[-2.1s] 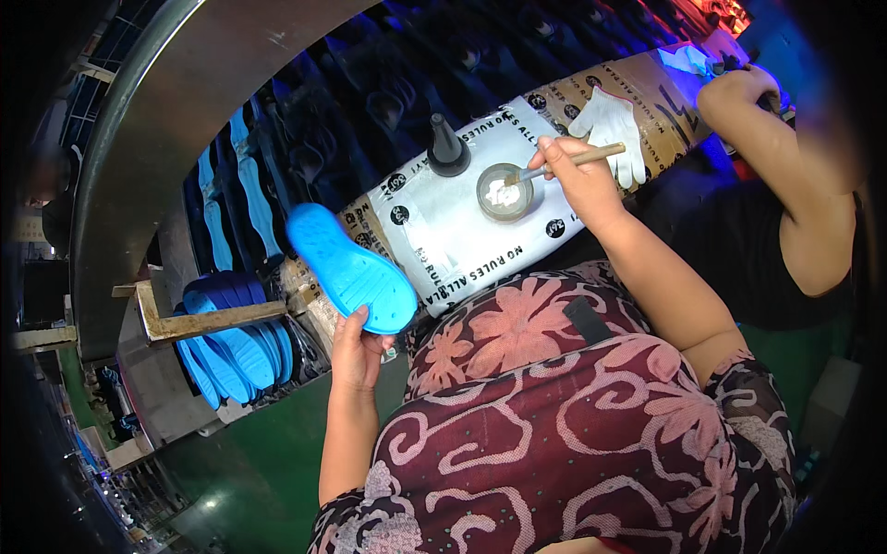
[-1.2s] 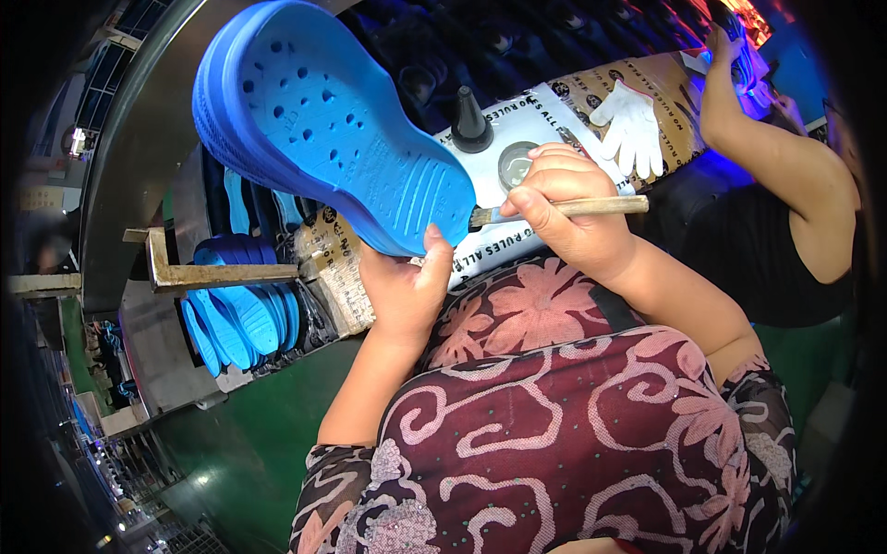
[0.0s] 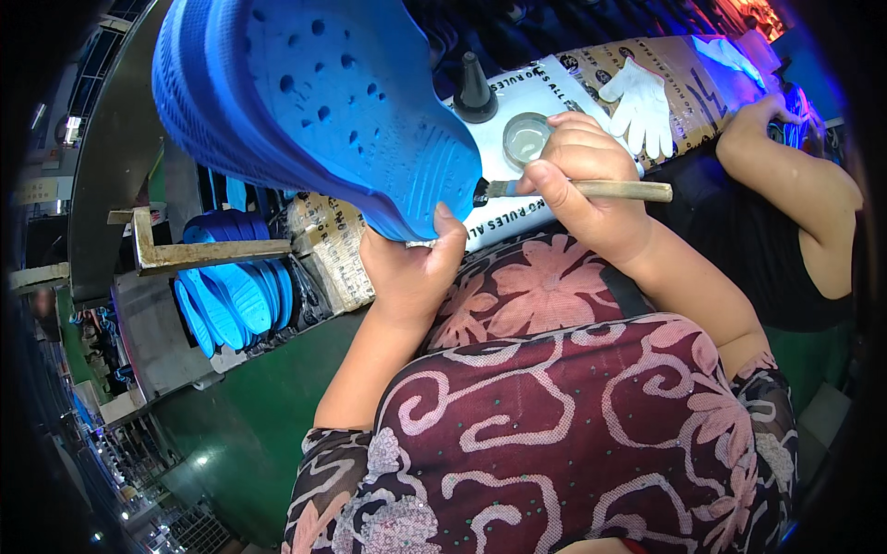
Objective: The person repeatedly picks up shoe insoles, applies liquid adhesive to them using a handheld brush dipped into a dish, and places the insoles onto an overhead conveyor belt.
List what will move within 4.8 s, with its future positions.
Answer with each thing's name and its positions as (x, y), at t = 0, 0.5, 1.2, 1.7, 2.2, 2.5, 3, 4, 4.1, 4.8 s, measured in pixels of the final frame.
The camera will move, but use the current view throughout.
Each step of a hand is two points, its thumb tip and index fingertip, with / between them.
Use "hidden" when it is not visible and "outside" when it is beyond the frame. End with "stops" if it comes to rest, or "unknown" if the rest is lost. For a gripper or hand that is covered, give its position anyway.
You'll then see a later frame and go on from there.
wooden-handled glue brush: (575, 190) (575, 189) (635, 176) (671, 179) (624, 158) (576, 154) (594, 164) (597, 171) (597, 171) (567, 198)
bunch of blue insoles: (333, 111) (320, 128) (400, 19) hidden hidden hidden hidden hidden hidden hidden
bunch of blue insoles: hidden hidden hidden hidden (243, 278) (243, 278) (278, 331) (373, 211) (372, 211) (303, 148)
bunch of blue insoles: hidden hidden hidden hidden hidden hidden (287, 322) (381, 214) (397, 230) (397, 230)
bunch of blue insoles: hidden hidden hidden hidden hidden hidden (304, 308) (396, 214) (396, 214) hidden
left hand: (446, 207)/(422, 185) (447, 208)/(435, 192) (427, 203)/(394, 119) unknown
right hand: (523, 178)/(538, 188) (513, 178)/(537, 194) (600, 146)/(600, 171) (648, 154)/(640, 175) (613, 130)/(603, 158) (556, 128)/(556, 160) (575, 138)/(571, 168) (576, 148)/(568, 177) (577, 145)/(569, 175) (516, 177)/(525, 204)

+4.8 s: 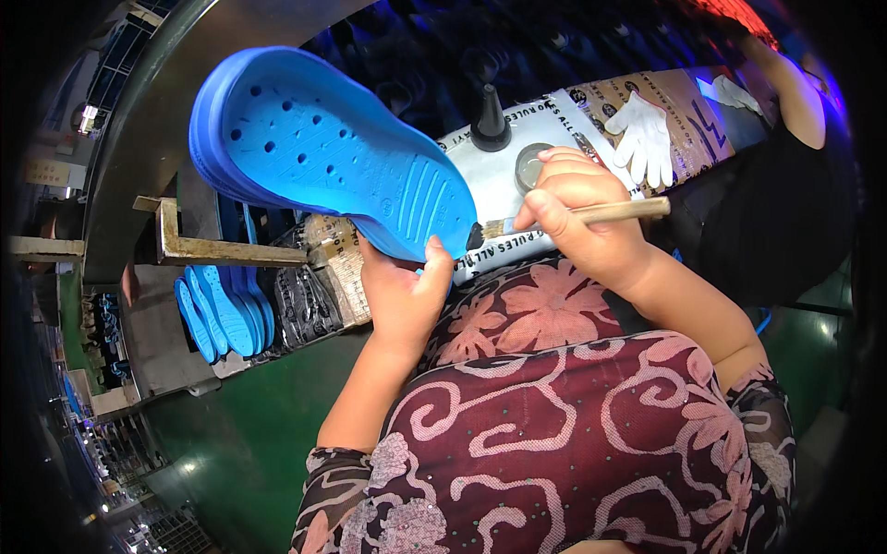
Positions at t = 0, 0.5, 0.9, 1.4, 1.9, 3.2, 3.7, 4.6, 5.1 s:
wooden-handled glue brush: (574, 216) (577, 214) (573, 218) (562, 233) (565, 228) (627, 204) (649, 210) (578, 192) (577, 197)
bunch of blue insoles: (340, 159) (339, 150) (338, 148) (310, 172) (288, 203) (292, 133) outside hidden hidden
left hand: (433, 241)/(396, 210) (444, 234)/(399, 201) (451, 233)/(405, 199) (461, 235)/(443, 218) (463, 235)/(448, 226) (450, 210)/(405, 173) outside (241, 344)/(241, 351) (255, 318)/(252, 321)
right hand: (531, 197)/(537, 222) (526, 201)/(537, 216) (520, 209)/(537, 218) (511, 222)/(531, 228) (522, 211)/(536, 222) (591, 178)/(594, 202) (627, 183)/(622, 204) (554, 176)/(549, 201) (549, 182)/(545, 208)

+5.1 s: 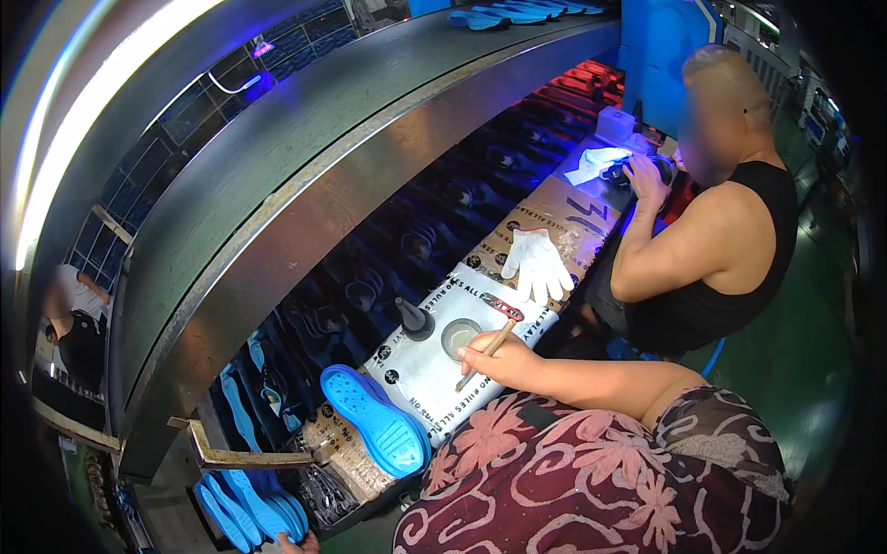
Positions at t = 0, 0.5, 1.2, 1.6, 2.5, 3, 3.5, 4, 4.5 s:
wooden-handled glue brush: (486, 353) (485, 356) (504, 347) (502, 344) (484, 379) (480, 386) (473, 396) (479, 387) (485, 379)
bunch of blue insoles: (266, 507) (371, 509) (335, 446) (314, 450) (323, 382) (325, 384) (315, 386) (311, 388) (327, 381)
bunch of blue insoles: hidden (379, 511) (342, 447) stops
bunch of blue insoles: hidden (389, 513) (352, 445) hidden hidden hidden hidden hidden hidden
left hand: (280, 515)/(277, 518) outside/(390, 542) (351, 484)/(333, 484) (344, 489)/(330, 472) (405, 420)/(372, 409) (406, 420)/(376, 407) (403, 415)/(367, 403) (397, 412)/(361, 401) (408, 413)/(371, 403)
right hand: (461, 354)/(468, 371) (458, 355)/(466, 373) (483, 339)/(486, 359) (480, 336)/(483, 357) (448, 387)/(463, 388) (445, 397)/(458, 394) (442, 399)/(453, 399) (447, 390)/(460, 395) (455, 380)/(464, 387)

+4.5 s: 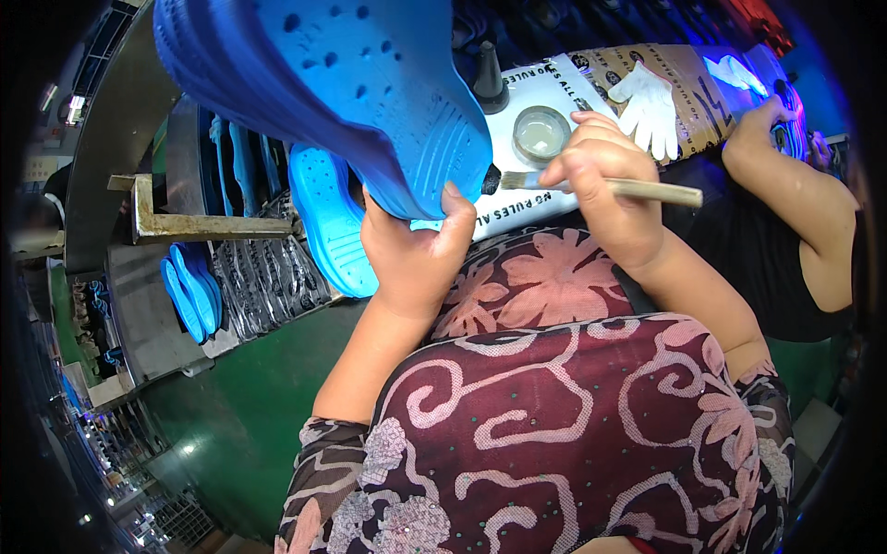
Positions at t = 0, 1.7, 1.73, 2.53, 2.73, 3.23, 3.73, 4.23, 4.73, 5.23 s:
wooden-handled glue brush: (600, 187) (617, 161) (613, 162) (570, 120) (557, 126) (608, 113) (586, 169) (579, 173) (594, 172) (600, 177)
bunch of blue insoles: (392, 181) (392, 181) (392, 181) (399, 182) (390, 186) (348, 131) (336, 81) (349, 78) (331, 82) (295, 111)
left hand: (452, 189)/(405, 154) (367, 215)/(350, 191) (369, 221)/(351, 198) (367, 219)/(385, 210) (385, 239)/(403, 213) (413, 192)/(378, 165) (450, 174)/(406, 138) (461, 185)/(412, 141) (457, 182)/(407, 142) (463, 177)/(444, 155)
right hand: (559, 164)/(558, 184) (600, 138)/(584, 164) (595, 137)/(578, 164) (551, 111)/(555, 123) (538, 117)/(551, 125) (588, 89)/(575, 111) (538, 152)/(544, 165) (530, 155)/(544, 170) (544, 159)/(554, 166) (552, 163)/(558, 172)

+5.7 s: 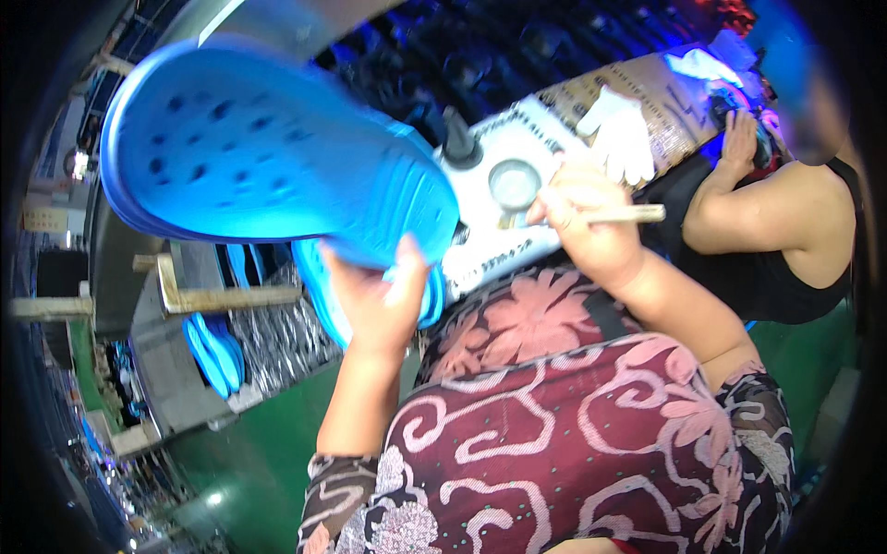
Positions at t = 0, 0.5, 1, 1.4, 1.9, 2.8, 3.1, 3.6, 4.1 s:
wooden-handled glue brush: (582, 216) (622, 210) (619, 205) (572, 208) (558, 172) (531, 177) (566, 157) (526, 230) (518, 231)
bunch of blue insoles: (284, 159) outside hidden hidden hidden hidden hidden hidden hidden
bunch of blue insoles: (319, 294) (319, 294) (319, 294) (319, 294) (345, 279) (353, 259) (329, 246) (301, 215) (303, 221)
left hand: (410, 240)/(353, 208) outside (410, 165)/(401, 147) (330, 320)/(320, 318) (338, 317)/(346, 304) (379, 308)/(370, 287) (372, 289)/(347, 271) (415, 266)/(369, 233) (421, 267)/(375, 241)
right hand: (545, 199)/(549, 218) (598, 190)/(592, 209) (602, 186)/(590, 209) (551, 193)/(544, 216) (534, 164)/(538, 175) (514, 172)/(522, 177) (544, 137)/(536, 158) (476, 229)/(489, 236) (471, 229)/(486, 233)

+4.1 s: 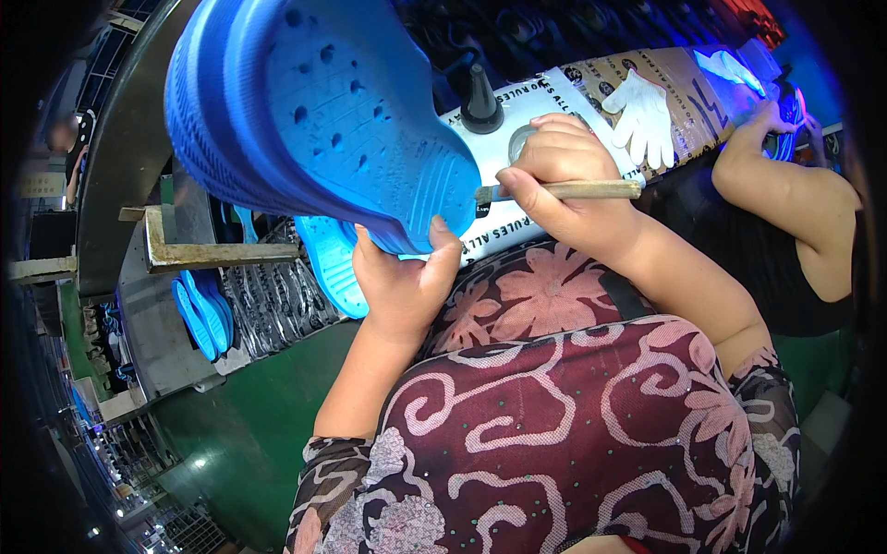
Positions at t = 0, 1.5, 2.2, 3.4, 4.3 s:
wooden-handled glue brush: (559, 191) (597, 176) (663, 172) (621, 179) (566, 217)
bunch of blue insoles: (330, 127) (332, 108) hidden hidden hidden
bunch of blue insoles: hidden hidden hidden (395, 210) (349, 134)
left hand: (441, 222)/(393, 187) (439, 208)/(415, 177) unknown
right hand: (508, 182)/(521, 190) (544, 156)/(558, 180) (642, 148)/(634, 169) (602, 154)/(593, 181) (513, 205)/(529, 218)

